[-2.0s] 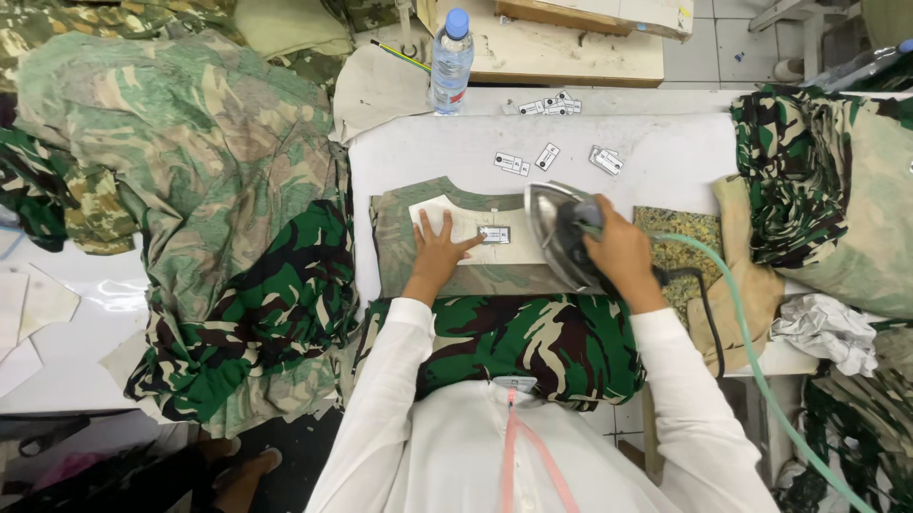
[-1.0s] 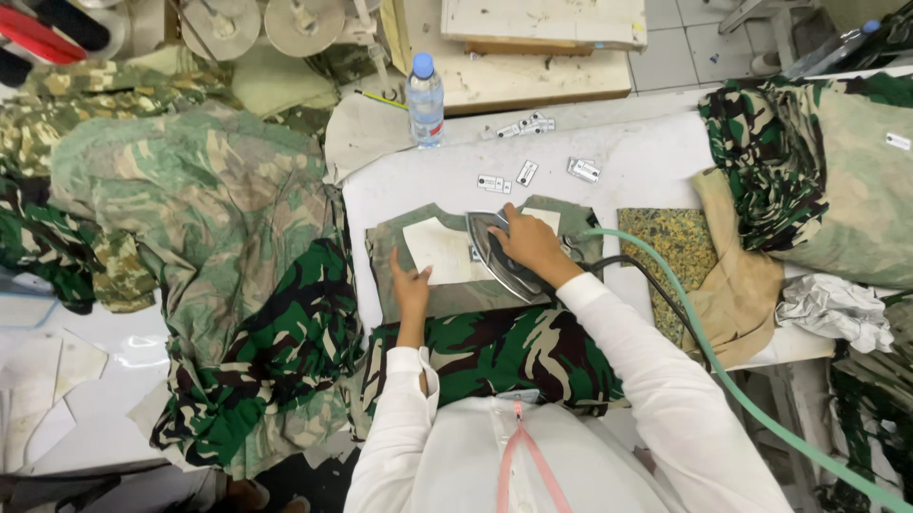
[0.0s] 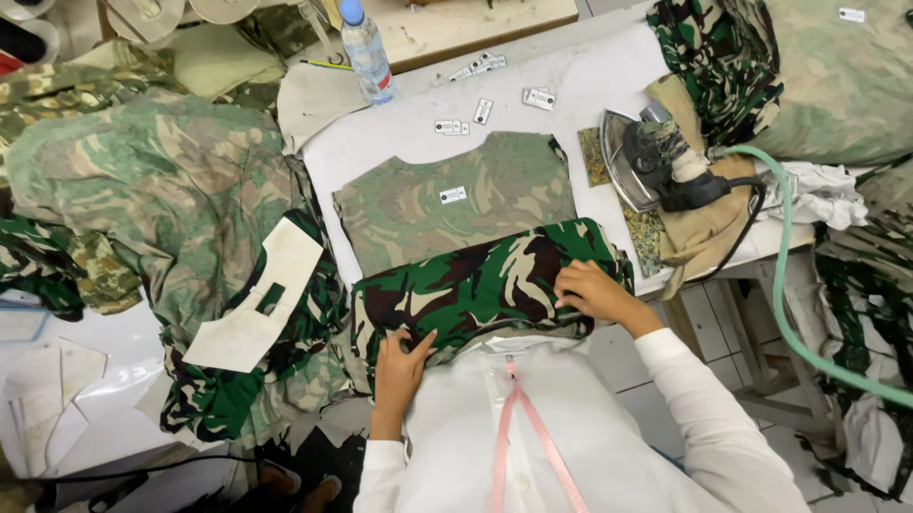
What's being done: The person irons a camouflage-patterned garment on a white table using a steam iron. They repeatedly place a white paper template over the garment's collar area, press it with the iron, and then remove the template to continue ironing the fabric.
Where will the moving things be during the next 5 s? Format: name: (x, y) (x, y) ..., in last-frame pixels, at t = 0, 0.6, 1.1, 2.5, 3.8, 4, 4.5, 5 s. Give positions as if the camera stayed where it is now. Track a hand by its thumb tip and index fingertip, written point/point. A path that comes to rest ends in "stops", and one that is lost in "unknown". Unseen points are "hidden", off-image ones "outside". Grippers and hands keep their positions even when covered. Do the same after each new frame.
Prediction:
white paper template: (260, 302) (260, 302) (260, 302) (260, 302) (240, 262) (357, 186) (452, 212) (455, 196)
camouflage garment panel: (485, 292) (493, 298) (496, 294) (453, 210) (455, 217) (503, 201) (453, 212) (456, 210)
left hand: (430, 349)/(434, 333) (518, 315)/(514, 299) (486, 305)/(491, 291) (400, 202)/(380, 178) (228, 282)/(224, 306) (291, 201)/(268, 188) (396, 221)/(391, 223) (398, 183)/(367, 177)
right hand: (556, 306)/(565, 301) (566, 303)/(572, 307) (539, 296)/(560, 278) (468, 201)/(453, 184) (547, 143)/(554, 141) (535, 132)/(534, 116) (506, 132)/(505, 123) (485, 173)/(499, 138)

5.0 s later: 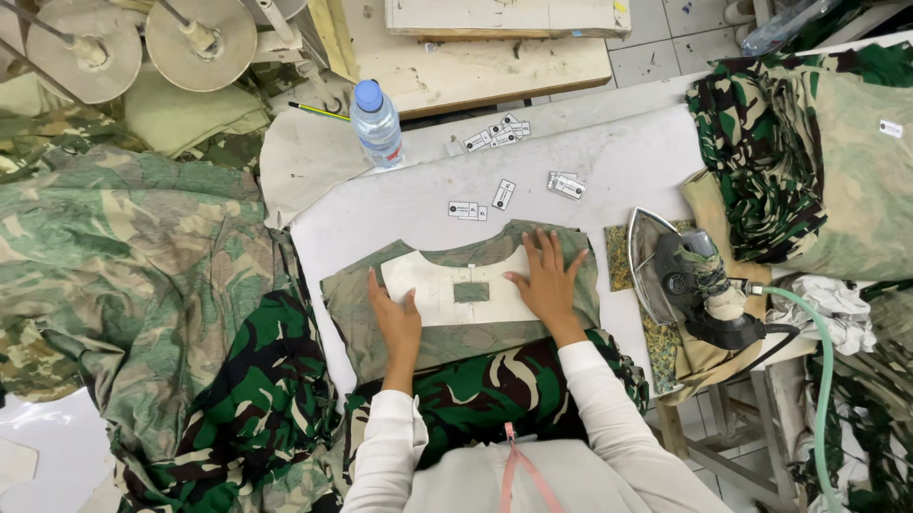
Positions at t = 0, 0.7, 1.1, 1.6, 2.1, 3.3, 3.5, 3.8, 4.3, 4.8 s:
white paper template: (468, 289) (463, 273) (462, 267) (462, 263) (463, 263) (475, 279) (475, 280) (472, 281) (468, 284) (463, 280)
left hand: (409, 286)/(371, 272) (432, 283)/(416, 256) (442, 282)/(417, 255) (448, 293)/(425, 258) (448, 296)/(426, 260) (450, 312)/(434, 264) (450, 309)/(435, 263) (449, 311)/(436, 263) (447, 311)/(447, 266) (442, 307)/(442, 263)
right hand: (506, 273)/(525, 236) (497, 262)/(509, 232) (495, 256)/(511, 230) (497, 253)/(512, 228) (495, 251)/(514, 228) (512, 271)/(523, 243) (512, 271)/(523, 243) (510, 271)/(523, 243) (475, 219)/(481, 200) (466, 210)/(467, 205)

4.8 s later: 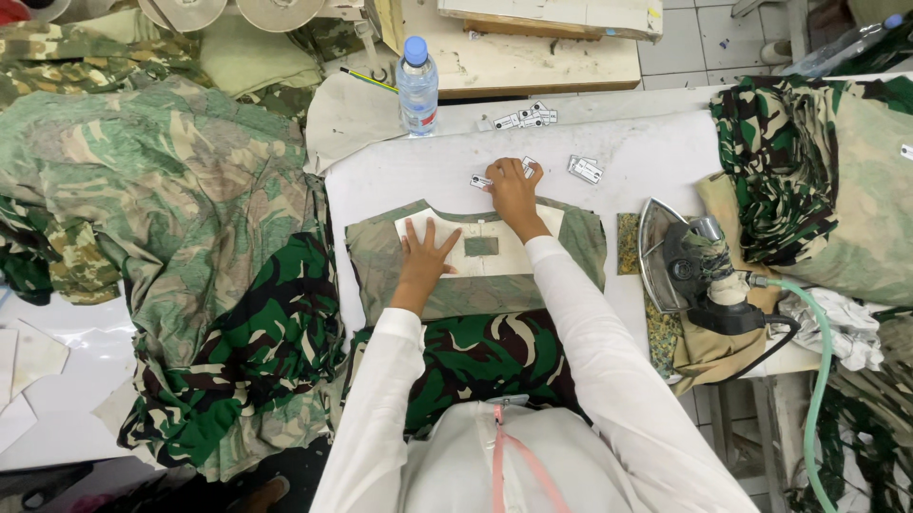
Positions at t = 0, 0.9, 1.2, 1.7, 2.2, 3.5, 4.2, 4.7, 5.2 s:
steam iron: (695, 268) (695, 268) (695, 268) (629, 260) (523, 262) (680, 273) (686, 278) stops
white paper template: (478, 244) (478, 242) (483, 245) (485, 248) (470, 253) (240, 293) stops
small white size label: (484, 182) (480, 245) (485, 248) (487, 250) hidden (493, 251) (493, 251) (493, 251) hidden
camouflage garment panel: (489, 361) (489, 361) (489, 361) (489, 361) (489, 361) (489, 361) (500, 363) (510, 317) (487, 266)
left hand: (455, 271)/(461, 229) (457, 271)/(471, 245) (457, 273)/(475, 249) (459, 275)/(476, 251) (461, 278)/(473, 250) (305, 400)/(297, 390) (443, 399)/(440, 407) (430, 347)/(419, 343) (463, 242)/(465, 224)
right hand: (489, 185)/(491, 179) (490, 244)/(496, 229) (590, 216)/(618, 192) (640, 249)/(659, 222) (512, 253)/(521, 229) (694, 310)/(711, 286) (594, 364)/(594, 370) (636, 296)/(622, 283) (569, 228)/(561, 202)

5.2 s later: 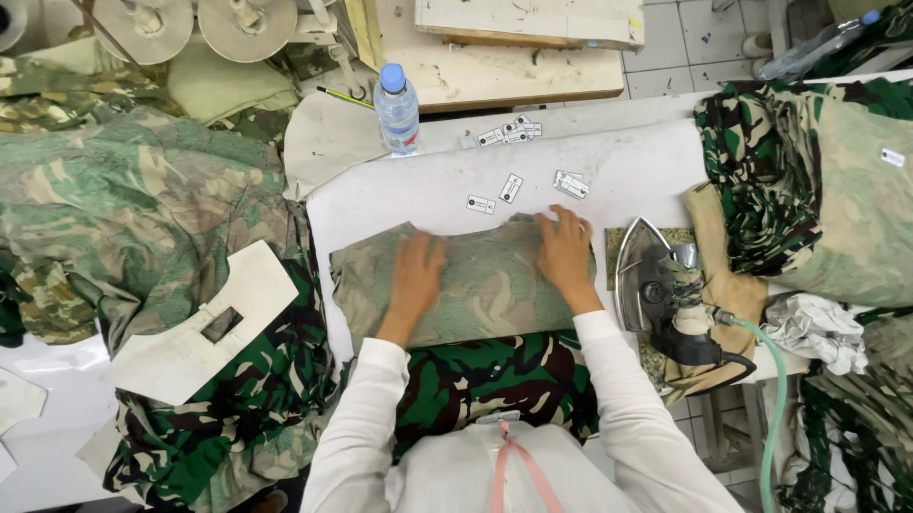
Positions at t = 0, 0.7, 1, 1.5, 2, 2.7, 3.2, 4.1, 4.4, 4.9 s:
white paper template: (211, 325) (211, 325) (211, 325) (208, 323) (198, 319) (451, 261) (456, 269) stops
left hand: (442, 260)/(443, 241) (482, 323)/(497, 306) (469, 329)/(477, 325) (220, 344)/(192, 367) (175, 358)/(170, 410) (423, 288)/(408, 287) (423, 294)/(420, 265) (438, 292)/(430, 263) stops
right hand: (549, 242)/(539, 217) (518, 228)/(521, 232) (481, 295)/(463, 273) (507, 259)/(512, 226) (513, 255)/(523, 224) (554, 240)/(564, 214) (494, 270)/(489, 247) (493, 266)/(491, 242) (494, 264)/(498, 234) (490, 268)/(498, 236)

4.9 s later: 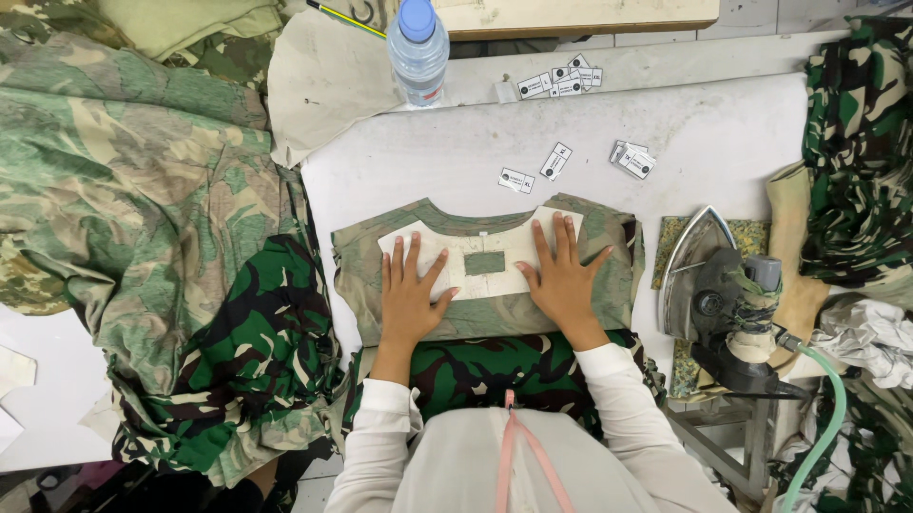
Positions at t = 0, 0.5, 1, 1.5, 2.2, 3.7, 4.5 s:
steam iron: (723, 296) (723, 296) (723, 296) (723, 296) (723, 296) (709, 282) (497, 273)
white paper template: (482, 259) (482, 259) (482, 260) (482, 259) (481, 254) (478, 242) (446, 242)
small white size label: (516, 180) (516, 180) (516, 180) (516, 180) (512, 180) (480, 275) hidden
left hand: (460, 288)/(447, 251) (456, 287)/(446, 251) (461, 297)/(447, 254) (459, 298)/(446, 254) (457, 296)/(446, 251) (454, 296)/(466, 268) (436, 269)/(417, 243)
right hand: (518, 263)/(532, 224) (518, 262)/(533, 223) (518, 265)/(539, 229) (515, 268)/(538, 230) (519, 181)/(526, 176) (720, 273)/(763, 248) (467, 262)/(491, 234)

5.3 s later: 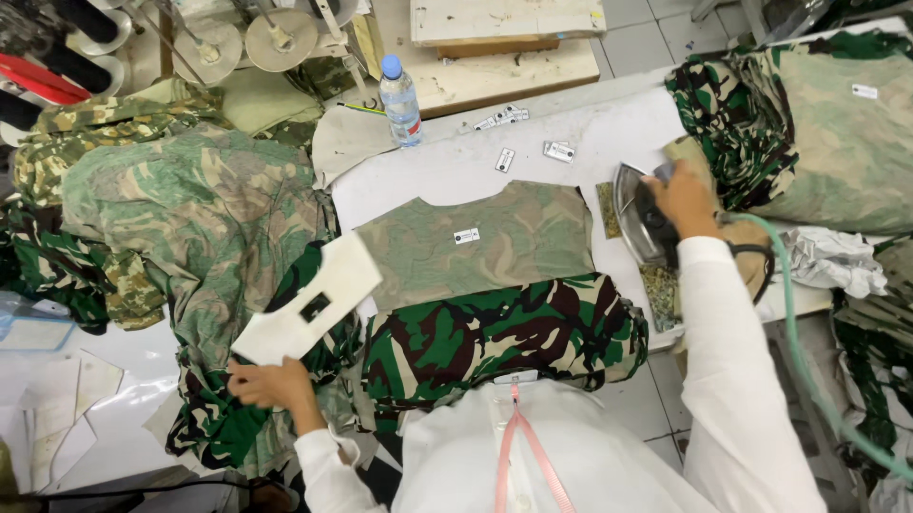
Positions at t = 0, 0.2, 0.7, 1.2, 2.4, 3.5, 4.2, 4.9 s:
white paper template: (308, 304) (299, 308) (299, 308) (299, 308) (299, 308) (302, 297) (471, 223) (468, 232)
camouflage garment panel: (499, 339) (499, 339) (499, 334) (488, 291) (470, 245) stops
left hand: (287, 360)/(234, 364) (351, 357)/(347, 344) (472, 385)/(465, 355) (389, 310)/(394, 301) (245, 344)/(193, 363) (260, 327)/(235, 343) (413, 220)/(401, 221) (452, 245)/(437, 217)
right hand: (649, 181)/(674, 171) (602, 235)/(624, 210) (568, 315)/(576, 317) (598, 255)/(582, 247) (480, 223)/(476, 194) (507, 201)/(512, 173) (564, 185)/(571, 165) (507, 212)/(505, 194)

